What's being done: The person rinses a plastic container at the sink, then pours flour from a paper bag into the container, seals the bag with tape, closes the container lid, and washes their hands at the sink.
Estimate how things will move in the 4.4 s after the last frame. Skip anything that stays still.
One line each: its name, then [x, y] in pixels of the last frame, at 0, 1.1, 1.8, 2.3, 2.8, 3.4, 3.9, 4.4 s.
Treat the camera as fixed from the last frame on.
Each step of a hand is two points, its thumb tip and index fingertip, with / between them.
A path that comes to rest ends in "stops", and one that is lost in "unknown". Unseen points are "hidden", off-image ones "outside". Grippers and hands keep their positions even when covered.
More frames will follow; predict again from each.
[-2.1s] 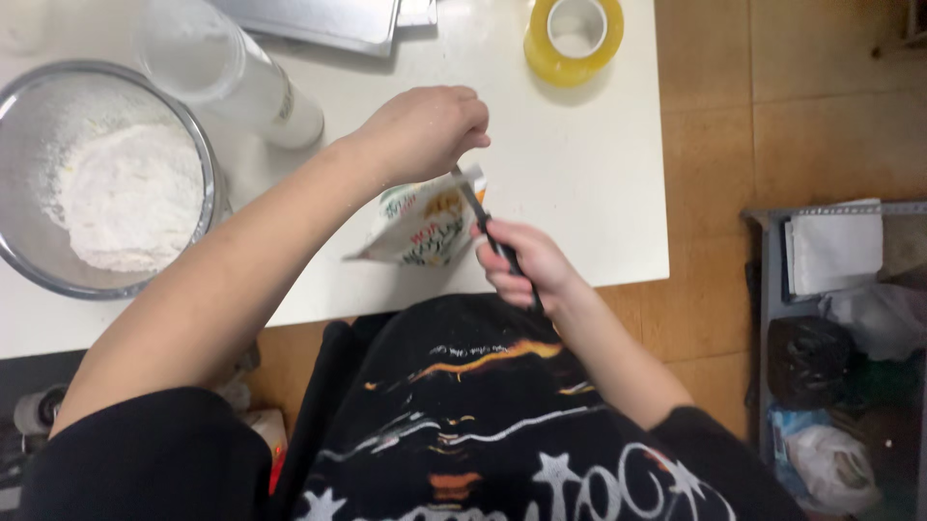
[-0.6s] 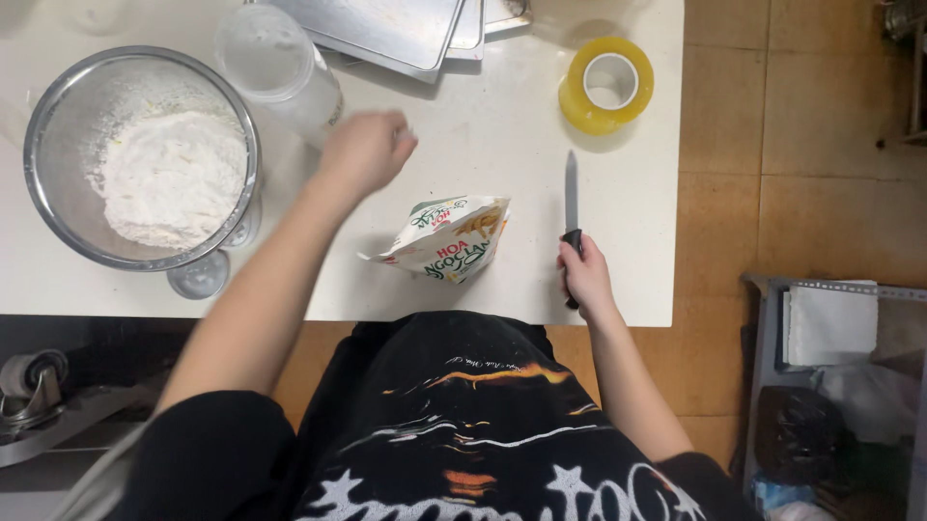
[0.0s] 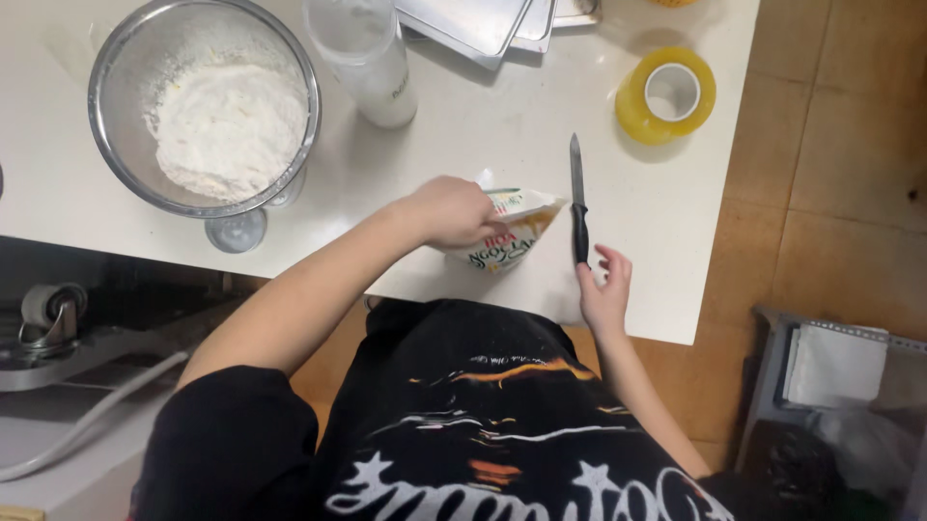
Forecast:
white printed flour bag: [507, 232] [646, 114] outside outside outside outside outside outside
left hand: [492, 235]/[490, 237] [810, 67]/[800, 187] [510, 101]/[469, 69] [488, 18]/outside [417, 86]/[397, 57] [441, 45]/outside outside outside
right hand: [580, 265]/[597, 244] [643, 162]/[622, 101] [672, 85]/[648, 10] [598, 38]/outside outside outside outside outside

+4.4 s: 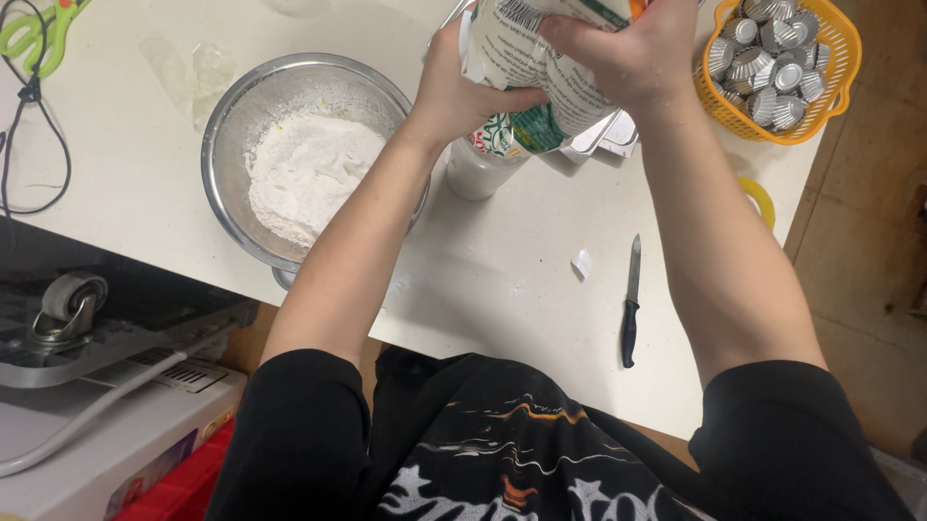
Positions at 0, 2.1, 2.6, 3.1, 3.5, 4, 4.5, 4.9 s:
white printed flour bag: [539, 65] [552, 63] [546, 63] [556, 48] [565, 40] [540, 45] stops
left hand: [542, 99]/[524, 25] [583, 112]/[561, 24] [575, 108]/[550, 24] [556, 95]/[546, 27] [579, 90]/[555, 2] [557, 135]/[565, 41] [555, 112]/[544, 58] [554, 126]/[543, 50]

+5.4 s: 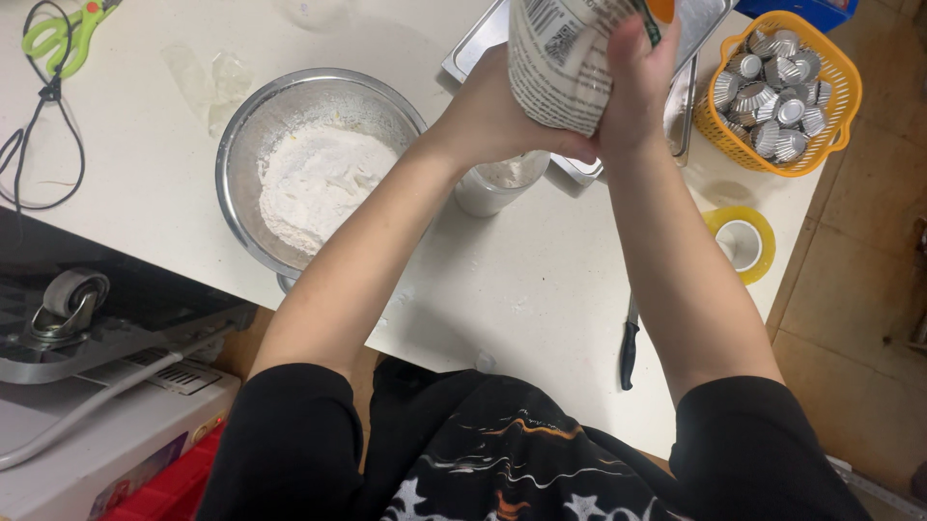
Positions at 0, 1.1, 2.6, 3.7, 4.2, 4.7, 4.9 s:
white printed flour bag: [561, 61] [548, 57] [617, 162] [574, 162] [586, 144] [595, 143] [577, 137]
left hand: [585, 165]/[585, 75] [579, 107]/[537, 38] [602, 272]/[593, 93] [587, 209]/[603, 162] [596, 231]/[588, 152] [609, 242]/[601, 162] [593, 228]/[584, 172]
right hand: [630, 38]/outside outside/[614, 5] [726, 115]/[713, 105] [619, 105]/[635, 127] [668, 91]/[678, 90] [672, 108]/[661, 93] [639, 108]/[639, 89]

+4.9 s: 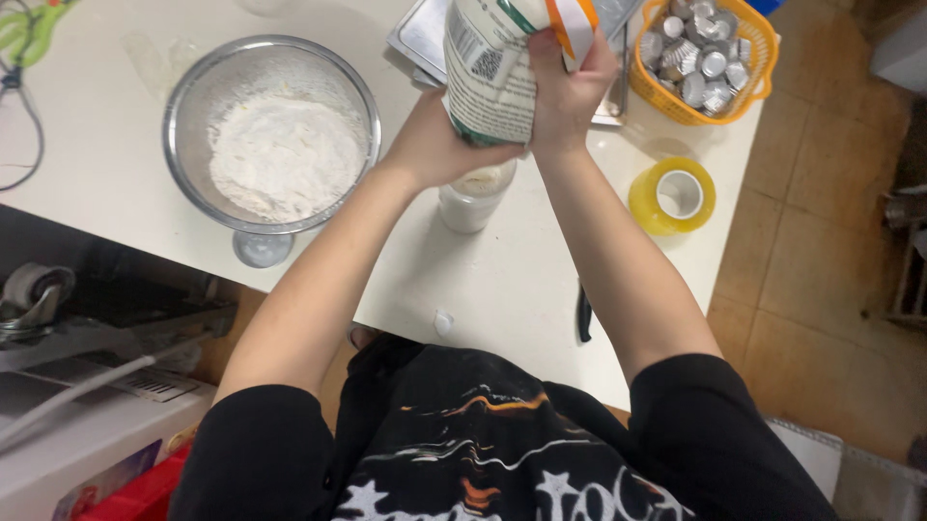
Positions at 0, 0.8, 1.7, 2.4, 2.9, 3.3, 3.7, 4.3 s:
white printed flour bag: [495, 69] [505, 70] [507, 71] [531, 75] [533, 72] [547, 72] [547, 63] [555, 55]
left hand: [519, 156]/[509, 108] [539, 167]/[541, 97] [531, 130]/[535, 86] [521, 137]/[511, 34] [516, 141]/[517, 80] [528, 145]/[522, 44] [529, 161]/[522, 109] [538, 135]/[540, 91]
right hand: [543, 33]/[547, 23] [509, 110]/[539, 11] [514, 37]/[546, 8] [580, 20]/[587, 4] [593, 20]/[573, 19] [619, 18]/[591, 11] [615, 27]/outside [627, 16]/outside

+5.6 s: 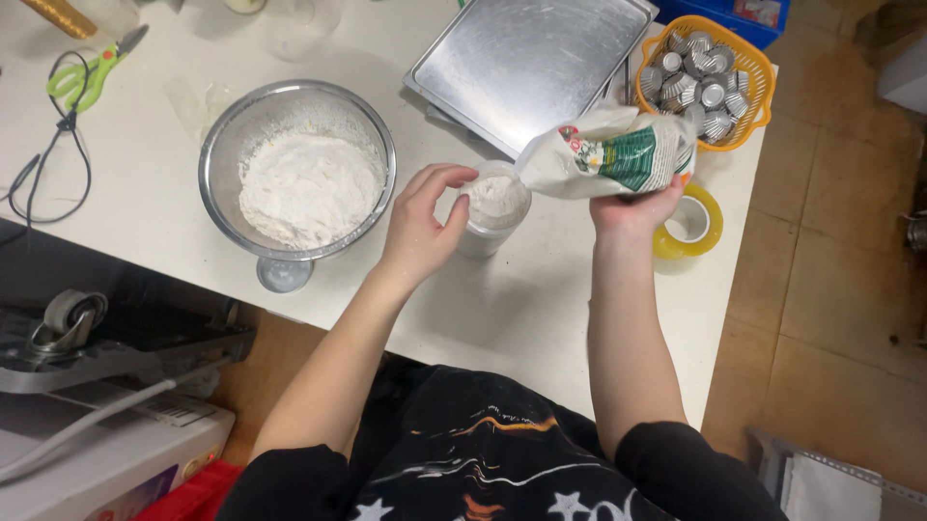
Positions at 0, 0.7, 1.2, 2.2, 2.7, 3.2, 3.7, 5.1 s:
white printed flour bag: [611, 155] [579, 180] [643, 287] [513, 320] [483, 325] [489, 304] [509, 328] [512, 312]
left hand: [468, 199]/[474, 173] [530, 131]/[559, 121] [633, 220]/[646, 218] [496, 319]/[503, 316] [463, 309]/[466, 307] [433, 290]/[433, 290] [491, 327]/[487, 310] [457, 322]/[460, 310]
right hand: [678, 162]/[658, 121] [624, 198]/[600, 174] [649, 308]/[605, 298] [525, 331]/[520, 314] [512, 339]/[515, 330] [557, 304]/[557, 308] [548, 323]/[546, 311] [553, 314]/[547, 308]

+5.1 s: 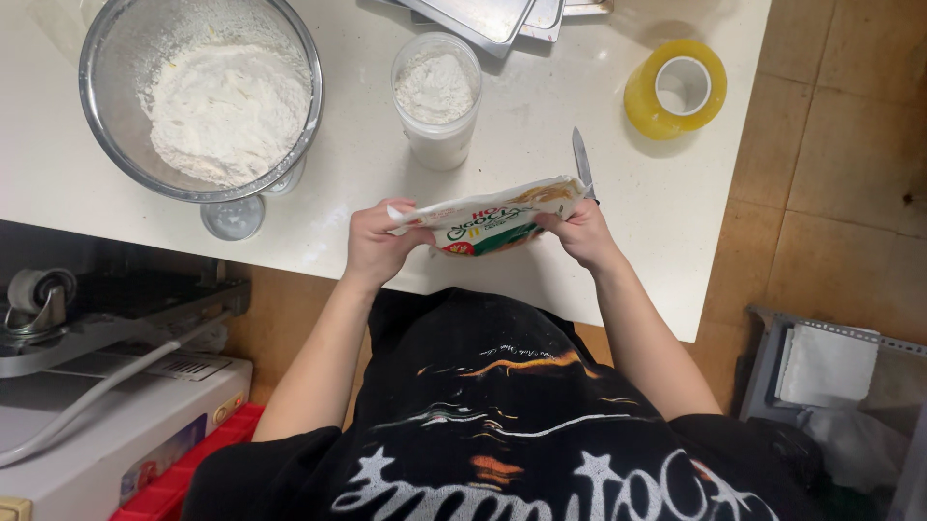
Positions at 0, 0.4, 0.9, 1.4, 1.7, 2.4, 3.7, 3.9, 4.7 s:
white printed flour bag: [490, 220] [505, 213] [487, 204] [497, 191] [504, 220] [497, 224] [504, 249] [497, 255] [488, 235]
left hand: [430, 240]/[429, 226] [420, 238]/[420, 234] [445, 235]/[445, 215] [446, 212]/[447, 224] [460, 242]/[462, 245] [444, 225]/[449, 225] [464, 261]/[469, 270] [454, 261]/[465, 268] [444, 251]/[451, 236]
right hand: [536, 216]/[529, 211] [539, 203]/[531, 205] [520, 215]/[515, 209] [544, 195]/[528, 206] [552, 226]/[541, 223] [552, 208]/[544, 205] [557, 258]/[544, 257] [556, 256]/[542, 256] [566, 209]/[557, 201]

